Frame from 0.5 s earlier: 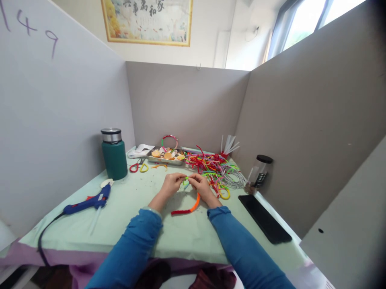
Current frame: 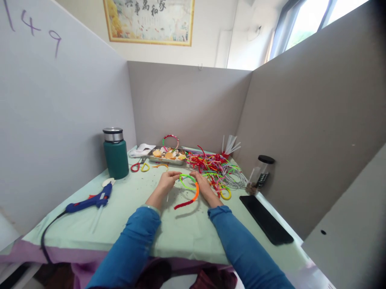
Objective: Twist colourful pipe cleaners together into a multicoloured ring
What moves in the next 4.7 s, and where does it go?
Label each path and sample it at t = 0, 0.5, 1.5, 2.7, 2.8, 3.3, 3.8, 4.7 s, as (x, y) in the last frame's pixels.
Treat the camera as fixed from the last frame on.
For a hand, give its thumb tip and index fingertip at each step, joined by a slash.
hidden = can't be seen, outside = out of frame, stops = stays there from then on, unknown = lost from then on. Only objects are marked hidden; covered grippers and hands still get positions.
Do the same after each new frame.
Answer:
red, orange and green pipe cleaner ring: (197, 189) (198, 198) stops
left hand: (182, 176)/(182, 175) (182, 183)/(184, 180) (184, 182)/(182, 187) (185, 180)/(182, 187) (185, 180)/(182, 186) (183, 178)/(181, 184) (185, 179)/(182, 184) (183, 181)/(185, 177)
right hand: (196, 172)/(190, 177) (188, 183)/(188, 184) (188, 183)/(188, 185) (188, 182)/(188, 185) (189, 180)/(189, 185) (190, 184)/(189, 184) (188, 182)/(188, 185) (190, 180)/(192, 184)

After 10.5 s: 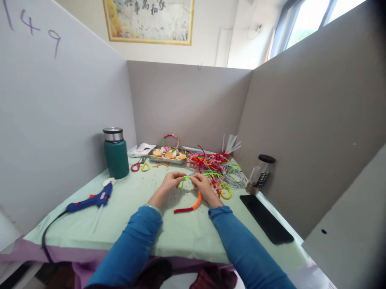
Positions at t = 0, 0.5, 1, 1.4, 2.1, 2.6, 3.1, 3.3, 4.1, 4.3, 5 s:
left hand: (186, 178)/(187, 176) (183, 182)/(186, 176) (183, 180)/(186, 177) (185, 178)/(184, 182) (186, 176)/(183, 185) (185, 175)/(185, 178) (184, 179)/(186, 177) (184, 181)/(187, 177) (186, 179)/(186, 177) (187, 179)/(187, 175) (183, 182)/(186, 179)

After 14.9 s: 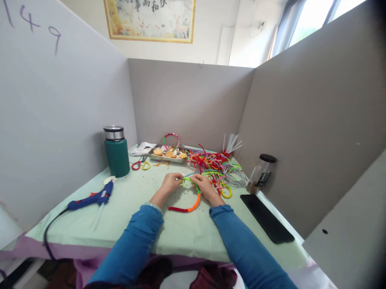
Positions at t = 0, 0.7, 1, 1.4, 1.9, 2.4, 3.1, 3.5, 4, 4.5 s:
left hand: (182, 181)/(184, 180) (186, 180)/(185, 181) (187, 178)/(183, 185) (186, 178)/(185, 182) (184, 173)/(183, 178) (183, 179)/(186, 175) stops

